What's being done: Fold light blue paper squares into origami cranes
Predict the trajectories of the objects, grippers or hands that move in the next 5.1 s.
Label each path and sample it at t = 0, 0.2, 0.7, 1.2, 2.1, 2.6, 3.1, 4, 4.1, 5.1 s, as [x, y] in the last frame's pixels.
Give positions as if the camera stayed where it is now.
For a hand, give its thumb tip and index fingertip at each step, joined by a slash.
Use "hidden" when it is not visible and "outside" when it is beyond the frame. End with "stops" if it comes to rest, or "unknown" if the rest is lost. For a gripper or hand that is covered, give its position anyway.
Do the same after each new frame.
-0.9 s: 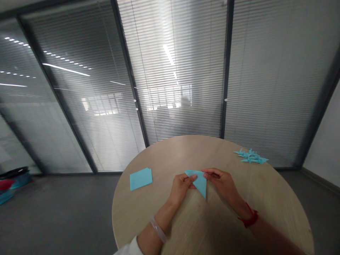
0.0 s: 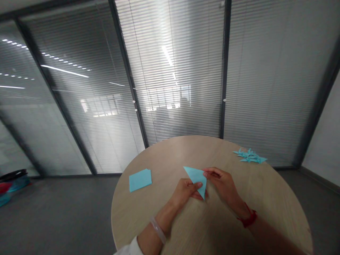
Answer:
light blue folded origami paper: [198, 178] [199, 177] [199, 174] [201, 171] [203, 170] [199, 174] [196, 181] [194, 185] stops
left hand: [203, 183]/[206, 191] [205, 185]/[209, 195] [207, 186]/[207, 195] [204, 184]/[204, 194] [203, 182]/[205, 188] [200, 178]/[203, 187] [194, 175]/[195, 187] [189, 171]/[191, 177] [188, 170]/[191, 173] [182, 167]/[187, 173]
right hand: [204, 172]/[202, 171] [205, 171]/[204, 170] [206, 170]/[206, 169] [209, 168]/[208, 167] [211, 168]/[210, 165] [206, 171]/[205, 169] [203, 174]/[202, 171] [199, 177]/[198, 175] stops

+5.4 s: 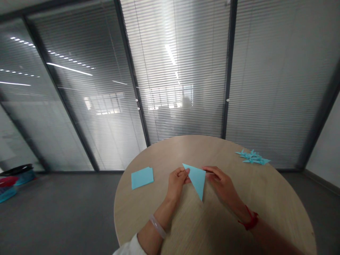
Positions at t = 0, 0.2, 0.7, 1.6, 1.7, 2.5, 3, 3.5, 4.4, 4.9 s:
light blue folded origami paper: [198, 179] [195, 177] [198, 177] [201, 179] [201, 179] [205, 188] [205, 189] [205, 185] [203, 185] [203, 181]
left hand: [191, 169]/[192, 174] [189, 168]/[191, 171] [197, 175]/[198, 177] [202, 177]/[201, 181] [201, 177]/[201, 181] [202, 182]/[205, 185] [202, 182]/[205, 185] [203, 184]/[205, 183] [201, 180]/[202, 179] [200, 178]/[200, 174]
right hand: [206, 174]/[201, 170] [203, 181]/[196, 179] [201, 181]/[201, 183] [203, 179]/[203, 182] [202, 179]/[204, 183] [202, 178]/[202, 181] [202, 178]/[201, 180] [204, 174]/[203, 177] stops

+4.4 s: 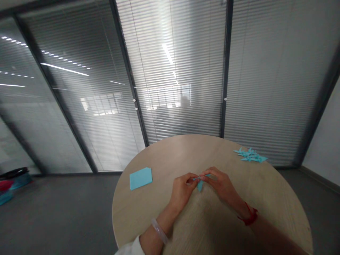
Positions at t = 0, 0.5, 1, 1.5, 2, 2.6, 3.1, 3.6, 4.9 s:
light blue folded origami paper: [200, 184] [200, 181] [200, 181] [201, 179] [202, 178] [203, 174] [200, 179] [203, 190] [206, 196]
left hand: [199, 179]/[200, 178] [198, 177]/[198, 173] [197, 176]/[198, 179] [200, 177]/[202, 186] [204, 180]/[206, 190] [203, 180]/[203, 193] [198, 177]/[199, 181] [201, 184]/[204, 188] [205, 192]/[203, 196]
right hand: [201, 176]/[201, 178] [202, 175]/[202, 176] [203, 174]/[203, 175] [204, 173]/[203, 173] [205, 172]/[205, 172] [208, 169]/[207, 170] [203, 173]/[203, 173] [203, 181]/[202, 184] [203, 186]/[203, 188]

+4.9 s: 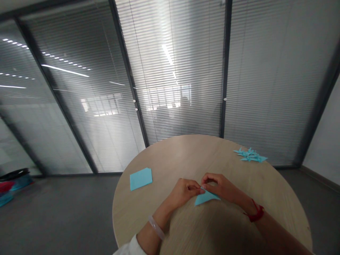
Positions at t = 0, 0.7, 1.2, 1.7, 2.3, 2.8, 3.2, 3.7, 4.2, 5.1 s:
light blue folded origami paper: [206, 196] [197, 186] [198, 187] [188, 176] [193, 182] [194, 182] [196, 179] [196, 180] [199, 179] [196, 181]
left hand: [204, 191]/[203, 196] [195, 176]/[195, 182] [196, 178]/[197, 182] [183, 169]/[185, 174] [190, 174]/[190, 179] [190, 174]/[191, 180] [194, 178]/[196, 168] [200, 187]/[200, 172] [199, 183]/[201, 173] [192, 172]/[195, 171]
right hand: [203, 186]/[202, 188] [200, 185]/[200, 186] [199, 183]/[198, 184] [202, 179]/[204, 186] [199, 181]/[202, 190] [201, 181]/[203, 191] [201, 179]/[205, 187] [202, 177]/[205, 185] [202, 177]/[199, 173] [198, 190]/[196, 179]

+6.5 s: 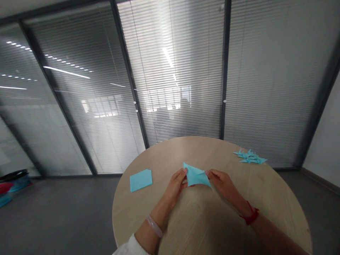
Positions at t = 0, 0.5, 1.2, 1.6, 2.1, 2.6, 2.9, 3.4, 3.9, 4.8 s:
left hand: [187, 169]/[193, 172] [192, 175]/[194, 174] [193, 175]/[195, 174] [192, 175]/[194, 174] [195, 177]/[201, 177] [208, 191]/[194, 167] [200, 179]/[195, 171] [199, 177]/[197, 177] [198, 177]/[198, 177] [201, 183]/[195, 179]
right hand: [206, 171]/[208, 182] [206, 174]/[211, 185] [205, 182]/[194, 182] [198, 186]/[195, 181] [202, 177]/[204, 179] [203, 175]/[206, 174] [203, 175]/[207, 173] [203, 175]/[204, 168] [203, 176]/[203, 169] [202, 177]/[200, 173]

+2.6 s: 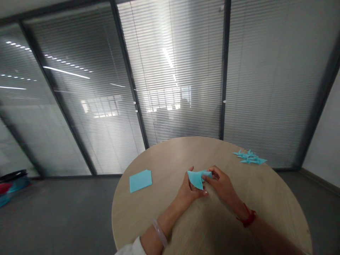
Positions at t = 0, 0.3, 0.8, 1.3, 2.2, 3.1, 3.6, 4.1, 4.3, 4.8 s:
light blue folded origami paper: [198, 178] [198, 176] [199, 178] [199, 179] [198, 180] [199, 182] [199, 182] [199, 184] [200, 186] [199, 179]
left hand: [208, 192]/[194, 168] [200, 180]/[195, 172] [199, 178]/[197, 178] [198, 178]/[198, 178] [201, 184]/[194, 180] [199, 183]/[194, 173] [195, 178]/[195, 175] [195, 177]/[195, 176] [197, 179]/[196, 178] [199, 184]/[192, 173]
right hand: [203, 176]/[206, 175] [203, 176]/[207, 174] [203, 176]/[204, 169] [203, 177]/[203, 170] [202, 178]/[200, 174] [201, 179]/[198, 176] [201, 178]/[198, 175] [201, 179]/[198, 176] [200, 180]/[198, 179] [201, 178]/[201, 178]

